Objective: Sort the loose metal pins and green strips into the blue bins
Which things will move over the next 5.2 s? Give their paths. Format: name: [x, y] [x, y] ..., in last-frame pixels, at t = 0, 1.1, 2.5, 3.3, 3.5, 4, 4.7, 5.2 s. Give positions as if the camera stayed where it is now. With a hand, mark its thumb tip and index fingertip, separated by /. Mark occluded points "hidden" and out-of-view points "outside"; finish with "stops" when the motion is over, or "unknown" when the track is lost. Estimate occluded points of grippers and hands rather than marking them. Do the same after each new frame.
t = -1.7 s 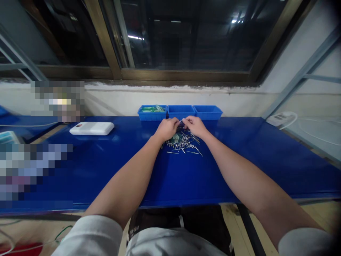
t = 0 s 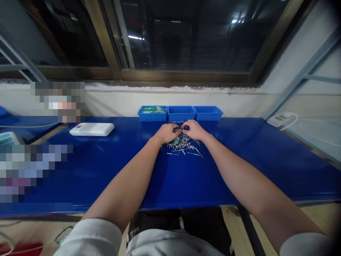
left hand: [180, 131]/[181, 129] [178, 125]/[179, 127] [184, 135]/[179, 125] [180, 127]/[181, 127] stops
right hand: [182, 131]/[181, 130] [182, 125]/[182, 124] [182, 131]/[183, 127] [182, 124]/[183, 129] [183, 123]/[184, 128] [182, 123]/[182, 124] [199, 116]/[202, 110] [195, 119]/[199, 111]

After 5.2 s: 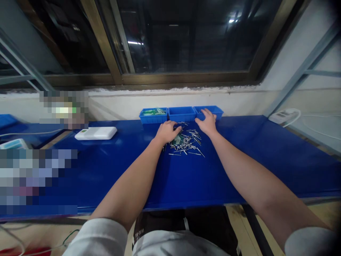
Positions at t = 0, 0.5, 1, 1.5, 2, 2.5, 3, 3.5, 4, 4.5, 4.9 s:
left hand: [181, 127]/[178, 125] [181, 130]/[179, 125] [181, 129]/[181, 124] [183, 128]/[183, 128] [180, 124]/[179, 119] [176, 123]/[174, 119] [179, 124]/[175, 120] [184, 133]/[181, 127] [181, 132]/[182, 129] [181, 127]/[182, 128] [181, 126]/[181, 128]
right hand: [196, 119]/[200, 111] [187, 131]/[186, 130] [184, 127]/[184, 127] [181, 124]/[185, 128] [188, 118]/[187, 118] [191, 122]/[193, 112] [189, 122]/[189, 120] [182, 132]/[182, 125] [186, 129]/[185, 130] [186, 121]/[190, 129] [186, 123]/[187, 124]

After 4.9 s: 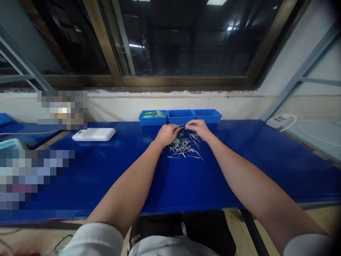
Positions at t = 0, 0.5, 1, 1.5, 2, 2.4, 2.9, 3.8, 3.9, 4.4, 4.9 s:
thin metal pin: [182, 127] [201, 116] hidden hidden hidden hidden hidden hidden hidden hidden hidden
left hand: [180, 129]/[180, 130] [178, 129]/[177, 124] [180, 128]/[178, 126] [184, 133]/[181, 130] [180, 134]/[183, 134] [179, 134]/[182, 134] [180, 133]/[182, 130] [178, 127]/[179, 128] [178, 127]/[179, 125] [177, 128]/[176, 123] [182, 134]/[179, 128]
right hand: [186, 126]/[186, 127] [205, 119]/[204, 116] [199, 123]/[199, 114] [182, 133]/[181, 131] [183, 134]/[182, 133] [182, 134]/[181, 134] [183, 130]/[183, 132] [184, 126]/[185, 125] [185, 125]/[186, 124] [195, 122]/[197, 112] [186, 130]/[186, 125]

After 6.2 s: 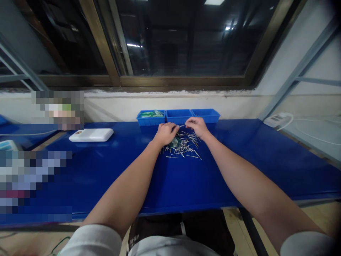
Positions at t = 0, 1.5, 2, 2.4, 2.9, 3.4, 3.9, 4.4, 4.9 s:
pile of loose metal pins: [183, 146] [179, 136] [181, 133] [179, 136] stops
thin metal pin: hidden hidden hidden hidden [183, 126] [181, 125] [197, 115] hidden hidden
left hand: [178, 127]/[178, 129] [182, 148]/[175, 129] [186, 140]/[179, 125] [187, 138]/[181, 126] [181, 126]/[182, 128] [180, 126]/[180, 129] [176, 125]/[176, 122] [169, 125]/[171, 123] [169, 129]/[167, 131]
right hand: [186, 123]/[186, 125] [181, 141]/[184, 129] [181, 131]/[181, 128] [181, 130]/[183, 129] [183, 121]/[187, 129] [182, 123]/[184, 124] [198, 117]/[200, 114] [199, 120]/[202, 112] [180, 126]/[183, 126]

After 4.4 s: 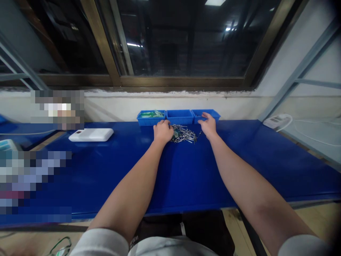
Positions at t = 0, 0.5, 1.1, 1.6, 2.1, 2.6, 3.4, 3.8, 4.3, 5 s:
small clear bag of green pieces: [176, 133] [176, 133] [177, 133] [180, 125] [181, 127] [178, 122] [179, 120] [179, 119] [164, 111] hidden
left hand: [170, 126]/[171, 124] [170, 130]/[167, 131] [174, 131]/[171, 133] [178, 125]/[176, 126] [180, 128]/[180, 125] [177, 123]/[174, 117] [177, 125]/[176, 118] [176, 123]/[177, 120] [163, 114]/[161, 110] [164, 123]/[163, 120]
right hand: [199, 121]/[202, 113] [181, 126]/[183, 126] [178, 130]/[180, 129] [178, 130]/[181, 127] [182, 126]/[184, 126] [181, 126]/[183, 123] [182, 125]/[183, 123] [182, 125]/[180, 122] [186, 125]/[184, 122] [185, 126]/[187, 124]

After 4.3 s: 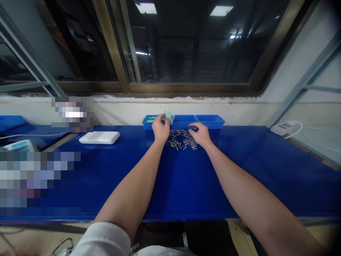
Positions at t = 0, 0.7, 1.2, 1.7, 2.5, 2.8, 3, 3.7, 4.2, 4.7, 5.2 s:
left hand: [167, 119]/[166, 115] [168, 127]/[168, 125] [177, 133]/[172, 135] [181, 133]/[174, 132] [182, 134]/[176, 133] [183, 131]/[184, 127] [185, 131]/[186, 130] [184, 130]/[182, 134] [170, 130]/[172, 127] [171, 134]/[173, 130] [173, 133]/[173, 130]
right hand: [190, 130]/[188, 126] [189, 131]/[191, 128] [184, 131]/[187, 131] [185, 133]/[190, 131] [186, 133]/[186, 135] [187, 128]/[185, 132] [187, 128]/[186, 133] [186, 129]/[185, 128] [197, 127]/[196, 120] [193, 131]/[193, 121] [196, 129]/[194, 125]

